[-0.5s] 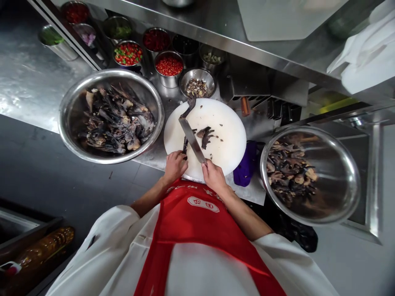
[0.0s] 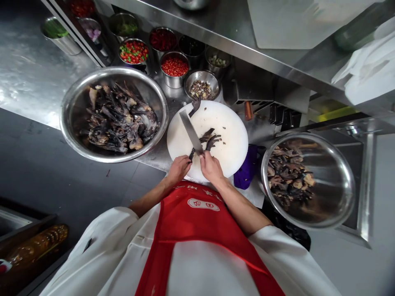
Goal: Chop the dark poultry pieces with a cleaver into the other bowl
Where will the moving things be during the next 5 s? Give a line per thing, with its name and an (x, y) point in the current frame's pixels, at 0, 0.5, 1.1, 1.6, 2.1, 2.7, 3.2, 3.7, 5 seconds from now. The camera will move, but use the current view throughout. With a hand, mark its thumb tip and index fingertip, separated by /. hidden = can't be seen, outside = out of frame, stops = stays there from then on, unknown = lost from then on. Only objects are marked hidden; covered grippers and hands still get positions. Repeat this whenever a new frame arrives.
steel cleaver: (192, 133) (192, 141) (213, 161) (212, 143) (197, 145) (194, 142) (209, 132) (197, 136) (202, 125)
dark poultry foot: (196, 149) (218, 145) stops
dark poultry foot: (195, 106) (195, 106) (194, 108) (184, 132) (190, 157) (193, 155) (191, 156) (193, 155) hidden
left hand: (191, 165)/(191, 162) (193, 168)/(193, 165) (192, 119)/(190, 114) (181, 144)/(179, 139) (187, 163)/(184, 162) (189, 158)/(184, 156) (187, 151)/(183, 148) (189, 150)/(185, 147) unknown
right hand: (201, 156)/(201, 154) (201, 162)/(201, 159) (229, 178)/(228, 179) (222, 159)/(222, 161) (206, 169)/(204, 165) (202, 168)/(200, 163) (212, 157)/(213, 155) (207, 156)/(206, 156) (207, 149)/(208, 149)

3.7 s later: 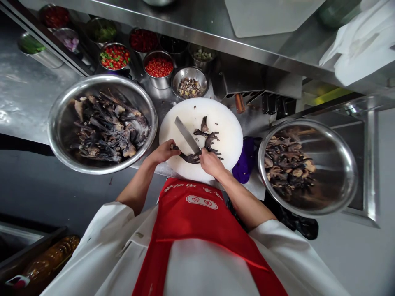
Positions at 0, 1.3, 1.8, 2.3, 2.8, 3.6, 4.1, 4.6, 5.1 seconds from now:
steel cleaver: (188, 136) (192, 125) (187, 114) (197, 119) (192, 134) (176, 125) (174, 130) (205, 122) (238, 171)
dark poultry foot: (186, 156) hidden hidden (180, 152) (181, 156) (184, 137) (191, 137) (191, 137) (206, 137)
right hand: (200, 156)/(200, 155) (200, 149)/(201, 148) (194, 146)/(195, 145) (202, 140)/(203, 141) (199, 161)/(199, 161) (185, 150)/(185, 149) (184, 147)/(186, 146) (207, 150)/(208, 150) (237, 190)/(239, 194)

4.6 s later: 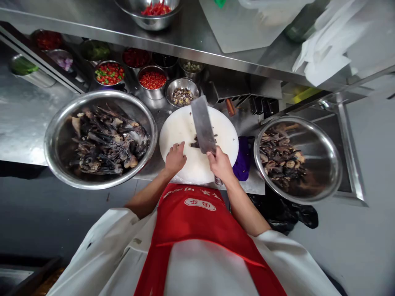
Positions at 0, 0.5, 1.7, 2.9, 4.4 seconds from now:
steel cleaver: (204, 127) (238, 169) (236, 165) (234, 162) (234, 161)
dark poultry foot: (210, 146) (210, 146) (228, 155) hidden hidden
dark poultry foot: (195, 143) (205, 141) hidden hidden hidden
chopped dark poultry piece: (201, 128) (201, 128) (201, 128) (231, 122) (223, 126)
left hand: (182, 156)/(184, 144) (205, 149)/(205, 134) (249, 140)/(246, 132) (249, 129)/(250, 122) (230, 136)/(230, 126)
right hand: (208, 152)/(208, 152) (240, 187)/(242, 191) (240, 180)/(240, 181) stops

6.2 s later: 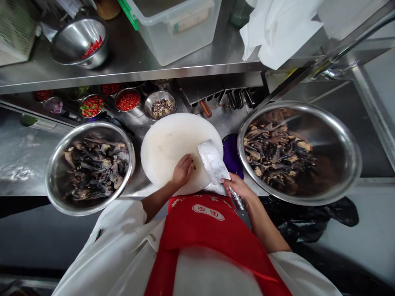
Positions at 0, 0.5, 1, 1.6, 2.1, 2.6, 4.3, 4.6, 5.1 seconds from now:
steel cleaver: (214, 163) (177, 131) (196, 138) (162, 123) (169, 145) (183, 167) stops
long dark poultry piece: hidden hidden hidden hidden hidden hidden (100, 167) (19, 174) (101, 164)
left hand: (193, 166)/(194, 158) (166, 119)/(167, 116) (156, 92)/(157, 98) (96, 156)/(100, 157) (113, 153)/(111, 149) (105, 136)/(109, 132) (109, 175)/(108, 168) (70, 172)/(71, 165) (105, 181)/(105, 174)
right hand: (220, 180)/(225, 182) (179, 151)/(181, 151) (200, 153)/(205, 155) (168, 132)/(173, 130) (174, 158)/(182, 158) (184, 186)/(190, 187) (182, 187)/(189, 187) stops

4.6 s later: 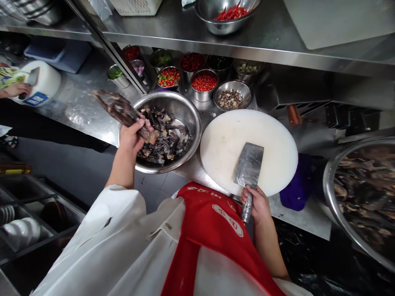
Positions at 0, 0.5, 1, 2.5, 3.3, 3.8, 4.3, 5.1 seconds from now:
steel cleaver: (249, 167) (248, 168) (260, 168) (289, 140) (277, 141) (281, 141) (288, 141) (276, 188)
brownish poultry foot with spread toes: hidden hidden hidden (272, 160) (263, 164) (271, 161) (270, 145) (268, 171)
curved brownish poultry foot: hidden hidden (227, 131) (241, 135) stops
long dark poultry piece: (123, 113) (167, 132) hidden hidden hidden hidden hidden hidden
left hand: (155, 128)/(154, 123) (166, 148)/(166, 142) (214, 140)/(214, 134) (259, 161)/(256, 169) (243, 174)/(244, 172) (248, 154)/(251, 153) (249, 150)/(247, 151) (264, 159)/(257, 156)
right hand: (245, 187)/(249, 189) (242, 186)/(245, 188) (259, 193)/(261, 187) (286, 173)/(284, 165) (279, 173)/(275, 168) (283, 176)/(278, 173) (287, 174)/(281, 169) (285, 227)/(277, 216)

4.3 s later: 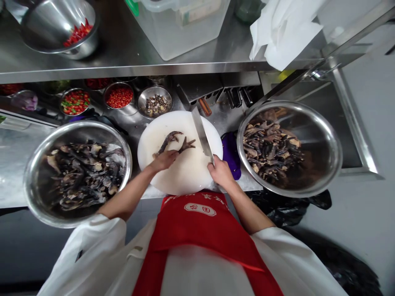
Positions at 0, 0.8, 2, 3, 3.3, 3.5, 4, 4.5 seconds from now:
steel cleaver: (203, 134) (211, 175) (212, 179) (196, 147) (194, 149) (194, 153) (181, 141) (180, 131)
brownish poultry foot with spread toes: (184, 147) (193, 169) (193, 168) (170, 167) (170, 167) (170, 167) (177, 166) (175, 165)
curved brownish poultry foot: (167, 141) (167, 141) (167, 141) (167, 141) (163, 140) (146, 134) (149, 141) (149, 141)
left hand: (178, 154)/(178, 155) (194, 156)/(190, 154) (191, 154)/(190, 155) (179, 173)/(177, 170) (160, 151)/(158, 149) (152, 144)/(149, 142) (181, 171)/(179, 166) (180, 172)/(180, 169)
right hand: (210, 163)/(208, 158) (223, 206)/(218, 198) (224, 209)/(221, 206) (210, 180)/(208, 177) (206, 179)/(207, 179) (206, 183)/(207, 183) (193, 175)/(193, 167) (189, 172)/(189, 164)

